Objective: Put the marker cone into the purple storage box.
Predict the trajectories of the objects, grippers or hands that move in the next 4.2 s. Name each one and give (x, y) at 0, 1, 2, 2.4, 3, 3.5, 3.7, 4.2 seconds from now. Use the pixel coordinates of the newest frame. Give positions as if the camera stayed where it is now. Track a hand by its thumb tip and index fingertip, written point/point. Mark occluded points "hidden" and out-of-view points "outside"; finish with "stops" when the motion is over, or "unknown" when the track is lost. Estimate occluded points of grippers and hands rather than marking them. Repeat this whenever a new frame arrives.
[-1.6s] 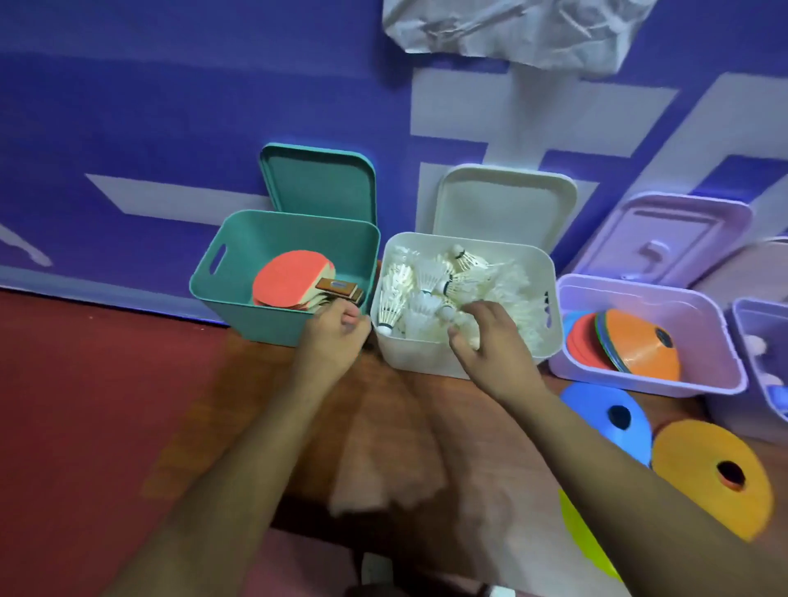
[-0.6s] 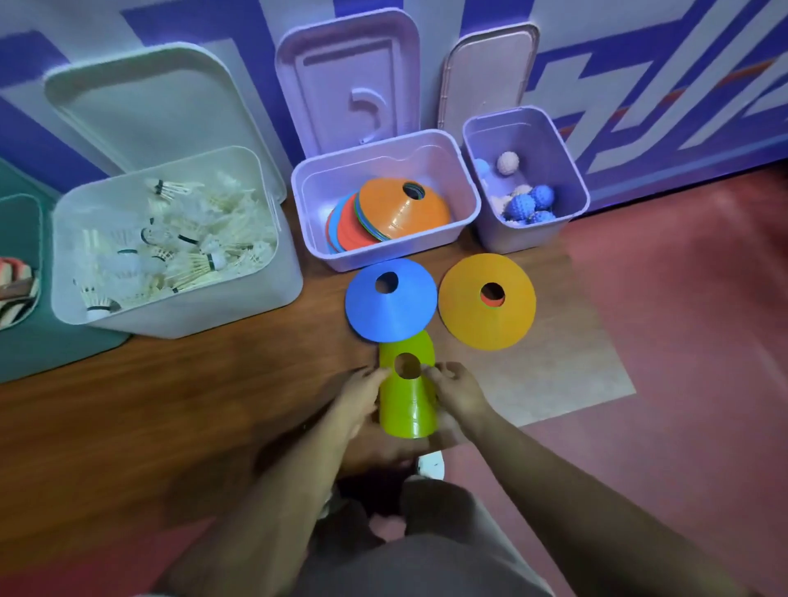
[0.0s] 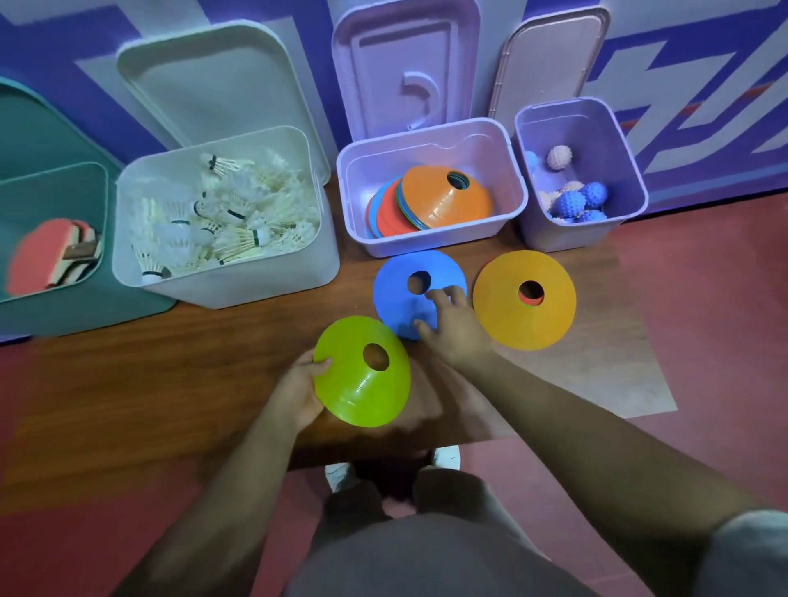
lime green marker cone: (362, 370) (366, 262) (372, 282) hidden hidden hidden hidden hidden
blue marker cone: (419, 293) (393, 301) (402, 321) hidden hidden hidden hidden hidden
stack of marker cones with yellow-orange top: (524, 299) (524, 299) (484, 311) (397, 341) (388, 226) (443, 169) (440, 185) (448, 187)
left hand: (334, 364)/(336, 352) (366, 298)/(373, 288) (385, 319)/(390, 309) (357, 321)/(362, 311) (332, 215)/(338, 202) (402, 163)/(397, 160) (405, 185)/(390, 173) (418, 202)/(410, 186)
right hand: (417, 322)/(429, 296) (416, 300)/(424, 288) (499, 319)/(509, 325) (416, 338)/(428, 319) (443, 220)/(427, 236) (483, 143)/(491, 160) (463, 167)/(483, 180) (474, 185)/(482, 183)

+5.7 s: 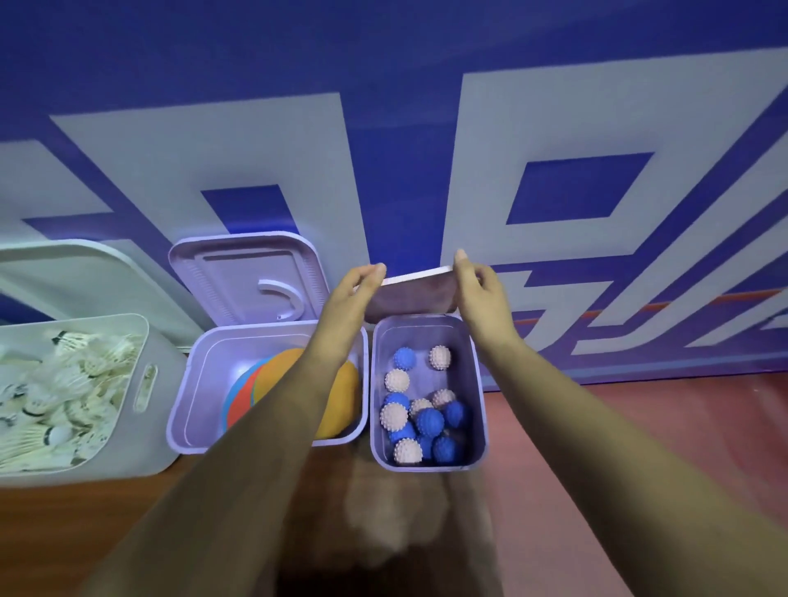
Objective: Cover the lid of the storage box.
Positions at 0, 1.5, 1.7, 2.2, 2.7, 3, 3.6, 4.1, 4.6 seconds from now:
small pale pink lid: (412, 293) (433, 392) (437, 397) (434, 396) (435, 397) (438, 385) stops
purple lid with handle: (250, 281) (250, 281) (250, 281) (250, 281) (250, 281) (250, 281) (253, 279) (247, 277) (225, 321)
left hand: (379, 268)/(387, 271) (391, 445)/(379, 417) (397, 451)/(385, 423) (395, 454)/(385, 426) (393, 450)/(385, 431) (365, 428)/(353, 411) (194, 297)/(176, 282) (149, 268)/(154, 249) (176, 343)/(194, 324)
right hand: (459, 252)/(456, 276) (493, 427)/(486, 399) (493, 444)/(483, 409) (501, 435)/(492, 430) (498, 441)/(495, 434) (483, 414)/(494, 401) (278, 282)/(309, 269) (263, 251)/(309, 251) (248, 305)/(243, 306)

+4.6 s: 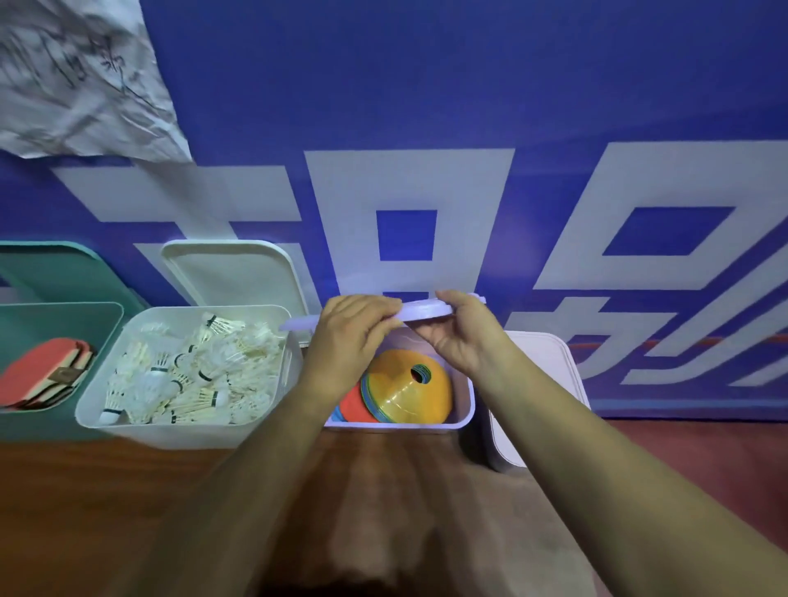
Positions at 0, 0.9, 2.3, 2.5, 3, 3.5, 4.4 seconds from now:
purple lid with handle: (400, 311) (399, 374) (390, 374) (388, 375) (396, 375) stops
white lid: (234, 276) (234, 276) (234, 276) (234, 276) (234, 276) (234, 276) (193, 261)
left hand: (397, 319)/(398, 308) (343, 396)/(312, 383) (356, 400)/(327, 376) (350, 395)/(324, 364) (211, 339)/(196, 325) (149, 293)/(131, 278) (94, 231)/(105, 231)
right hand: (431, 299)/(418, 301) (475, 375)/(484, 373) (432, 383)/(457, 362) (430, 379)/(457, 361) (345, 337)/(378, 319) (237, 279)/(280, 269) (214, 218)/(270, 223)

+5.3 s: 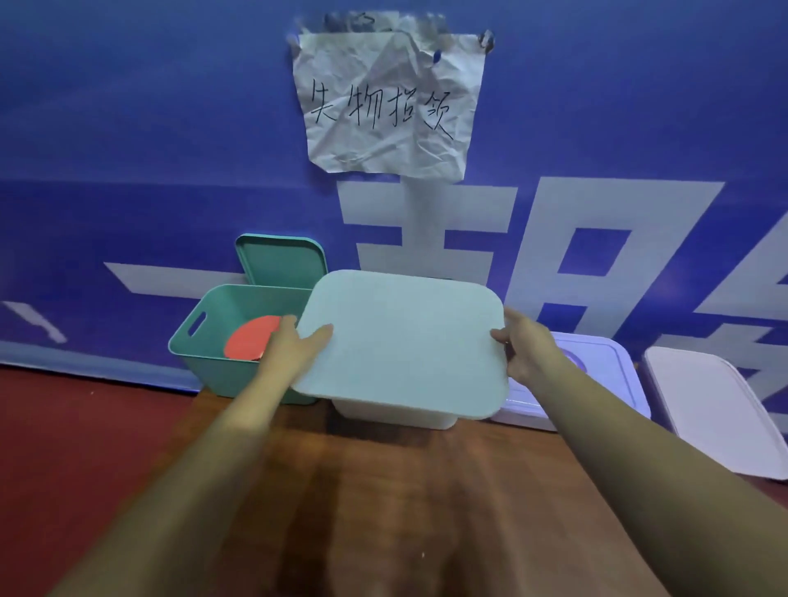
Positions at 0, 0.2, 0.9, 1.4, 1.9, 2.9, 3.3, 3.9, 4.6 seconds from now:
white lid: (404, 342) (407, 366) (402, 344) (402, 346) (402, 348) (408, 347) (406, 347) stops
left hand: (330, 330)/(308, 331) (329, 365)/(325, 361) (340, 330)/(321, 329) (334, 326)/(322, 330) (331, 335)/(329, 322) (354, 311)/(348, 299) (352, 303)/(351, 289) (367, 314)/(360, 297) (361, 349)/(357, 329)
right hand: (495, 340)/(485, 311) (492, 345)/(492, 345) (463, 328)/(474, 331) (462, 328)/(474, 331) (461, 329)/(472, 316) (471, 323)/(479, 328) (470, 317)/(476, 315) (462, 316)/(470, 307) (437, 348)/(455, 334)

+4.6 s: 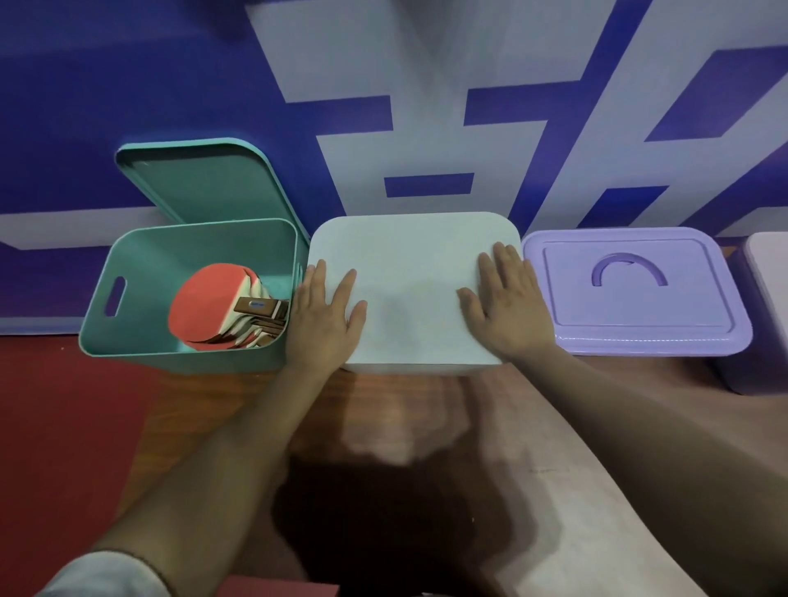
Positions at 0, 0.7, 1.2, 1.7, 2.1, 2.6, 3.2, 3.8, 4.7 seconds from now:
teal green lid: (207, 183) (207, 183) (207, 183) (204, 184) (130, 159) (76, 261) (169, 297) (198, 292) (198, 293)
left hand: (358, 304)/(346, 273) (336, 298)/(315, 271) (153, 203)/(114, 190) (150, 177)/(115, 155) (19, 148)/(13, 127) (22, 359)/(29, 318) (71, 322)/(53, 304) (114, 311)/(87, 289) (115, 305)/(92, 282)
right hand: (469, 289)/(488, 260) (465, 283)/(481, 258) (287, 186)/(327, 165) (213, 163)/(257, 171) (123, 101)/(214, 102) (138, 279)/(147, 244) (223, 266)/(243, 250) (252, 269)/(276, 246) (266, 289)/(274, 255)

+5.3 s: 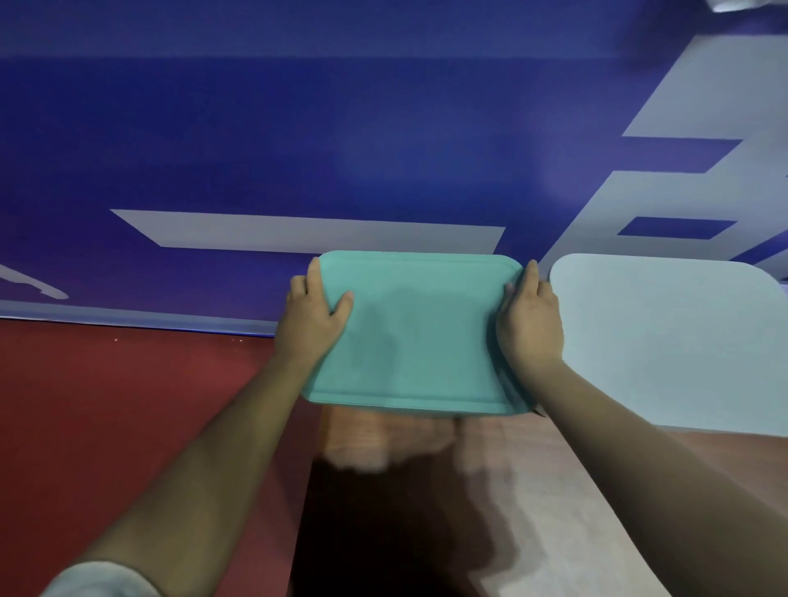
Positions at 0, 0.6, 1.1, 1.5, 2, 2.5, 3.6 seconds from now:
left hand: (351, 293)/(313, 259) (351, 284)/(312, 261) (356, 283)/(317, 257) (348, 299)/(315, 278) (338, 343)/(312, 311) stops
right hand: (518, 287)/(533, 269) (523, 291)/(517, 272) (522, 297)/(521, 281) (527, 342)/(527, 348) (500, 394)/(515, 354) (510, 428)/(519, 378) (532, 402)/(524, 402)

